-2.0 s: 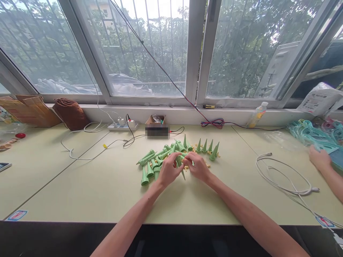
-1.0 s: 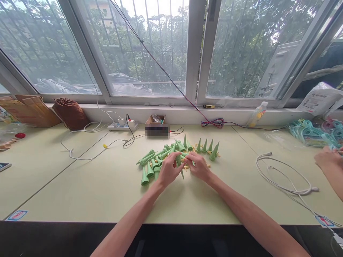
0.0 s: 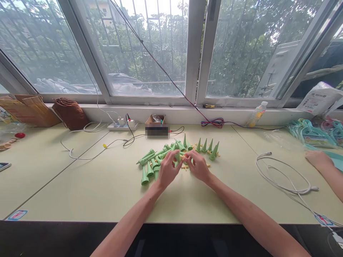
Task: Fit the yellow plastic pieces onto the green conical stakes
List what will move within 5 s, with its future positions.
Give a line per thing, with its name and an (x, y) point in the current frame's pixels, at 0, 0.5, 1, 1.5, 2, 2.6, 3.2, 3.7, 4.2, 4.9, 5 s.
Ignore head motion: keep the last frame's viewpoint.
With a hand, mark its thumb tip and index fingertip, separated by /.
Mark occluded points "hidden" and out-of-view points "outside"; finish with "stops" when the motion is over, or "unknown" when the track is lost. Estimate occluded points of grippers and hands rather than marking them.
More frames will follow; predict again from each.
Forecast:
green conical stake: (178, 161) (177, 161) (178, 162) (178, 162) (178, 162) (178, 162) (174, 166) (175, 167) hidden hidden hidden
right hand: (185, 158)/(184, 158) (186, 159)/(183, 159) (187, 157)/(185, 160) (186, 157)/(184, 160) (185, 159)/(184, 160) (186, 158)/(185, 164) (187, 157)/(185, 160) (188, 157)/(186, 157) (198, 148)/(198, 150) (204, 144)/(203, 143) (204, 145)/(202, 144)

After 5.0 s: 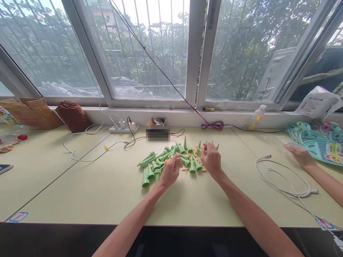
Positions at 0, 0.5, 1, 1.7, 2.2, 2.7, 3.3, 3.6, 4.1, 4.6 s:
left hand: (180, 160)/(183, 159) (184, 163)/(182, 167) (184, 165)/(181, 168) (183, 165)/(181, 167) (183, 163)/(182, 166) (183, 162)/(183, 164) (180, 160)/(184, 159) stops
right hand: (204, 148)/(202, 147) (205, 150)/(202, 149) (205, 149)/(203, 149) (207, 147)/(205, 146) (194, 152)/(195, 157) (190, 155)/(195, 165) (191, 155)/(189, 160) (191, 156)/(190, 163) (189, 157)/(188, 160) (187, 159)/(185, 158)

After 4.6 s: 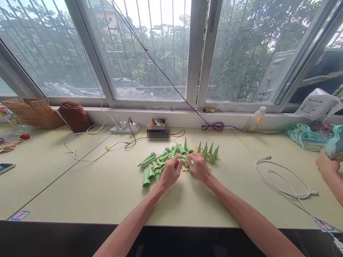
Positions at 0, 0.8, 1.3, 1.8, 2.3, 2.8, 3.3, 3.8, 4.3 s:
green conical stake: (184, 163) (184, 163) (184, 163) (184, 163) (184, 163) (184, 163) (179, 159) stops
small yellow plastic piece: hidden hidden hidden (185, 170) (185, 170) (185, 168) (185, 160) stops
left hand: (183, 162)/(184, 160) (183, 162)/(184, 160) (183, 160)/(184, 155) (183, 159)/(181, 153) (182, 162)/(181, 153) (182, 162)/(181, 154) (182, 162)/(181, 153) (182, 166)/(184, 155) (183, 166)/(186, 157)
right hand: (187, 160)/(185, 159) (186, 161)/(186, 158) (185, 161)/(185, 156) (192, 154)/(190, 153) (185, 167)/(185, 167) (185, 169)/(187, 170) (187, 159)/(187, 161) (187, 159)/(184, 159) (187, 159)/(184, 160)

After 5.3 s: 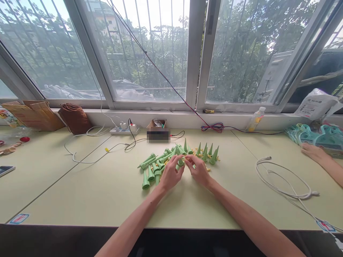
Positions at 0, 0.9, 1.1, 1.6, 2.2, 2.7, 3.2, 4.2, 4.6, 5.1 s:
left hand: (183, 166)/(185, 157) (182, 165)/(182, 155) (182, 165)/(183, 155) (182, 166)/(183, 156) (183, 166)/(184, 153) (183, 166)/(182, 155) (180, 166)/(185, 157) (180, 162)/(181, 158) (181, 157)/(179, 160) (184, 161)/(181, 158)
right hand: (186, 161)/(184, 159) (186, 162)/(182, 159) (186, 162)/(183, 160) (186, 162)/(183, 161) (185, 162)/(184, 164) (186, 162)/(186, 167) stops

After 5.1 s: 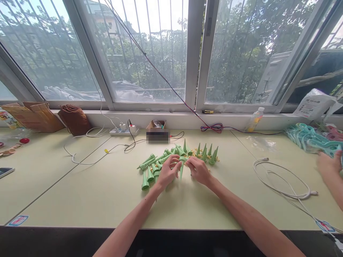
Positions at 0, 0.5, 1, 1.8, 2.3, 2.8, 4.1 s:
green conical stake: (182, 168) (182, 161) (181, 160) (180, 161) (184, 163) (183, 161) (185, 165)
left hand: (183, 162)/(181, 159) (183, 163)/(182, 156) (183, 163)/(182, 156) (177, 156)/(182, 172) (185, 165)/(185, 169) (186, 167)/(184, 163) (186, 164)/(184, 169)

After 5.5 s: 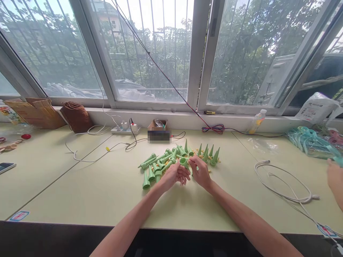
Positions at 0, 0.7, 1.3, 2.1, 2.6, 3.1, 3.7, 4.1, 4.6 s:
green conical stake: (184, 163) (183, 163) (186, 164) (185, 163) (188, 169) (185, 161) (184, 164) (185, 166) (184, 163)
left hand: (182, 159)/(189, 175) (185, 162)/(189, 169) (186, 166)/(188, 164) (185, 161)/(187, 175) (189, 168)/(184, 166) (187, 164)/(185, 160) (184, 159)/(187, 169) (186, 164)/(182, 171) (186, 165)/(188, 164)

